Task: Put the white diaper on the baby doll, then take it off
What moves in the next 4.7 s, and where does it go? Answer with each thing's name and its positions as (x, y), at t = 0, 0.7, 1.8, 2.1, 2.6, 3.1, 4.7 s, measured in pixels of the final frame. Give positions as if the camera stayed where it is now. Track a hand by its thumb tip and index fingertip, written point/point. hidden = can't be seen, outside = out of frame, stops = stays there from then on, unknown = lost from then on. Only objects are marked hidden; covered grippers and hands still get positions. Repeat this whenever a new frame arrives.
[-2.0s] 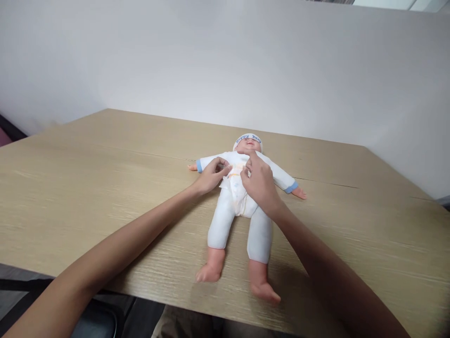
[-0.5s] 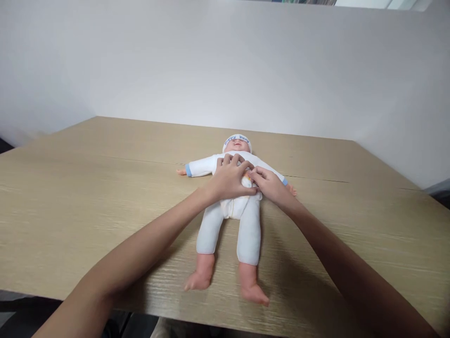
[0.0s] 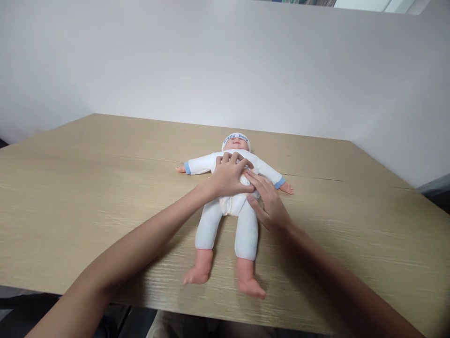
left hand: (250, 186)/(250, 168) (223, 216)/(215, 219) (225, 209)/(218, 203) (224, 206)/(209, 190) (226, 208)/(223, 201) (225, 205)/(222, 196) (212, 168)/(209, 157)
right hand: (247, 194)/(243, 172) (242, 215)/(244, 217) (234, 217)/(238, 210) (238, 210)/(248, 201) (236, 211)/(240, 214) (238, 208)/(241, 212) (258, 170)/(259, 165)

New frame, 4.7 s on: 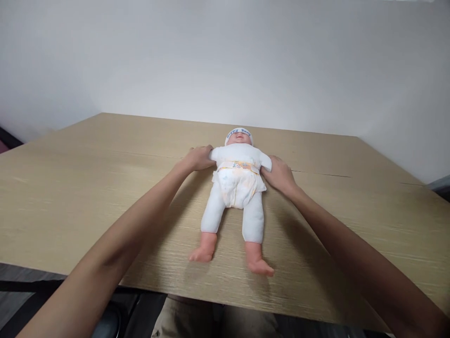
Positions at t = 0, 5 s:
white diaper: (238, 184) outside
right hand: (262, 166)/(263, 161) outside

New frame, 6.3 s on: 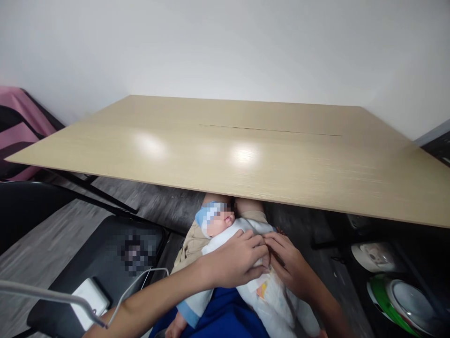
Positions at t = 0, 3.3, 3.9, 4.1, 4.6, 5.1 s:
baby doll in white outfit: (255, 268) (232, 275) (231, 273) (226, 274) (223, 293) (260, 218)
white diaper: (269, 289) hidden (254, 209) stops
left hand: (270, 271)/(265, 263) outside/(288, 301) (285, 317)/(298, 311) (240, 322)/(252, 310) (186, 286)/(177, 262) (221, 184)/(220, 168)

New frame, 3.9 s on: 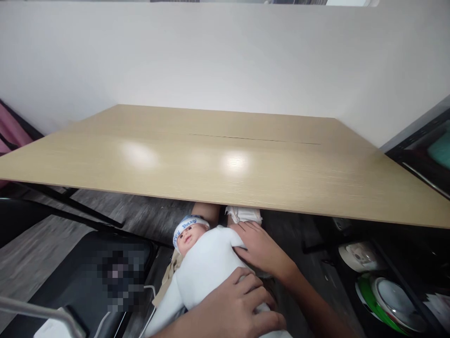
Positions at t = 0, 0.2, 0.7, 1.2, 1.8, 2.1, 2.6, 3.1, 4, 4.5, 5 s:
baby doll in white outfit: (221, 284) (216, 286) (213, 307) (248, 225) (236, 198) (235, 167) (235, 149) (238, 147) (235, 139) stops
white diaper: (243, 217) (243, 217) (243, 217) (243, 217) (243, 217) (243, 217) (243, 217) (243, 217) (243, 217) (249, 236) (248, 251)
left hand: (274, 325)/(286, 317) (230, 336)/(242, 322) (174, 303)/(165, 278) (209, 193)/(209, 177) (204, 175)/(196, 174) (211, 151)/(201, 150) (215, 135)/(205, 136) (216, 135)/(210, 132) (211, 132)/(202, 120) (241, 237)/(240, 246) (254, 241)/(249, 235)
right hand: (237, 243)/(229, 232) (228, 243)/(223, 237) (237, 255)/(223, 233) (280, 194)/(280, 187) (271, 180)/(271, 176) (262, 156)/(266, 154) (258, 140)/(263, 140) (261, 139)/(265, 138) (262, 139)/(270, 125) (265, 233)/(265, 230) (257, 239)/(256, 240)

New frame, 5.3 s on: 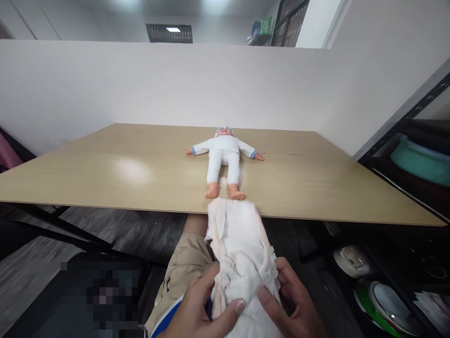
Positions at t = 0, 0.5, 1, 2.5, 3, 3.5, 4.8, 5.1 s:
baby doll in white outfit: (224, 154) (224, 154) (224, 154) (223, 139) (226, 139) (221, 145) (223, 162) (223, 162)
white diaper: (240, 272) (225, 249) (224, 246) (226, 216) (226, 183) hidden (223, 175) (223, 172)
left hand: (242, 298)/(240, 264) (221, 250)/(223, 241) (221, 254)/(222, 243) (235, 145)/(242, 136) (233, 133)/(236, 127) (231, 148)/(236, 139) (211, 187)/(211, 179) (211, 177)/(211, 177)
right hand: (257, 280)/(258, 271) (234, 245)/(243, 238) (214, 216)/(215, 195) (218, 192)/(217, 181) (216, 159)/(217, 155) unknown

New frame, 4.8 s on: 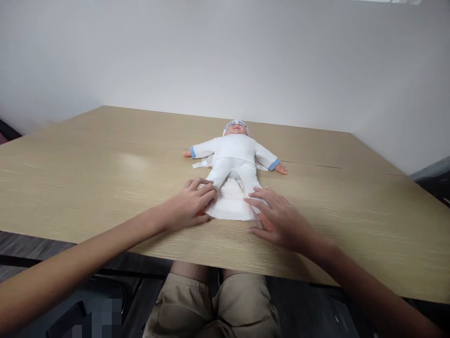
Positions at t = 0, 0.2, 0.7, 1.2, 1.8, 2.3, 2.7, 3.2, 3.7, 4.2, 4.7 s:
white diaper: (232, 195) (232, 190) (234, 161) (233, 171) (235, 177) (233, 176) (231, 176) (233, 171) (226, 172) (227, 170) (230, 172)
left hand: (213, 216)/(215, 203) (214, 200)/(214, 200) (226, 138)/(222, 143) (226, 146)/(220, 155) (255, 159)/(251, 158) (256, 173)/(254, 160) (253, 172)/(252, 162) (232, 153)/(236, 145) (203, 171)/(195, 170) (214, 146)/(201, 158) (221, 148)/(218, 152)
right hand: (252, 218)/(246, 201) (254, 206)/(245, 202) (250, 145)/(250, 151) (251, 154)/(253, 163) (264, 178)/(269, 180) (269, 170)/(275, 180) (246, 157)/(252, 165) (248, 177)/(244, 159) (220, 160)/(219, 155) (214, 162)/(215, 148) (225, 152)/(219, 143)

